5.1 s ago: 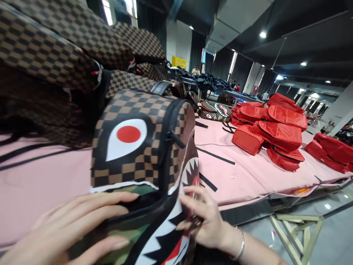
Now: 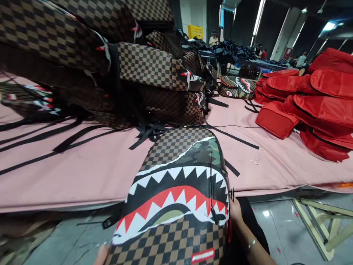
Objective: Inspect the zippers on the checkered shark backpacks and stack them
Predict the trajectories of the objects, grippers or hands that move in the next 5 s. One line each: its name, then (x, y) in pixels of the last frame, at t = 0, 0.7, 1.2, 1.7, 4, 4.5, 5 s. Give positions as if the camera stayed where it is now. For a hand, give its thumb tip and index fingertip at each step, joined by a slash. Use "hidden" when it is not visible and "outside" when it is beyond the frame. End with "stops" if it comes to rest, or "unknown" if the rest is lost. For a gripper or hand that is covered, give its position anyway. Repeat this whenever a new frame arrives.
checkered camo shark backpack: hidden (174, 195) (183, 192) (175, 187) (151, 189) (148, 175) (152, 172)
small black thread snips: hidden (232, 195) (235, 195) (231, 164) (167, 145) (179, 175) (190, 204)

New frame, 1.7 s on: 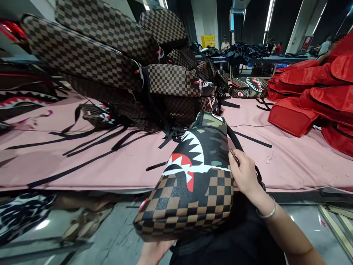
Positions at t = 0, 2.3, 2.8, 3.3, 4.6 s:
checkered camo shark backpack: (190, 177) (171, 174) (168, 163) (171, 161) (174, 193)
small black thread snips: (234, 157) (181, 141) (191, 165) (201, 190) (214, 235)
right hand: (231, 154)/(227, 159) (179, 141)/(176, 136) (218, 184)/(214, 181) (206, 179)/(198, 179) (206, 220)/(189, 212)

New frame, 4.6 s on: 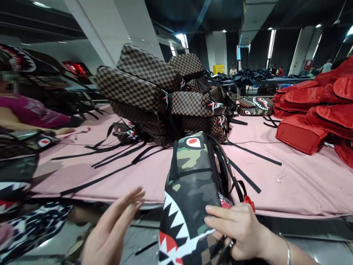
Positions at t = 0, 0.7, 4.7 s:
checkered camo shark backpack: (193, 202) (207, 197) (197, 204)
small black thread snips: (228, 247) (218, 177) hidden
left hand: (135, 207)/(141, 192) (202, 169)/(196, 154) (181, 250)/outside
right hand: (221, 232)/(206, 222) (213, 182)/(214, 177) outside

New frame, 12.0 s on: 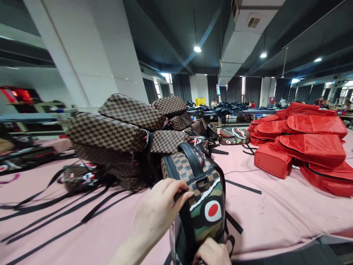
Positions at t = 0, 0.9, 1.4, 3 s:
checkered camo shark backpack: (196, 206) (192, 193) (190, 192) (192, 184)
small black thread snips: hidden (206, 172) (207, 173) (219, 158)
left hand: (189, 191)/(184, 190) (186, 176)/(183, 183) (183, 179)/(181, 186) (182, 189)/(185, 182)
right hand: (202, 264)/(199, 260) (206, 176)/(204, 172) (208, 175)/(206, 174) (210, 158)/(213, 158)

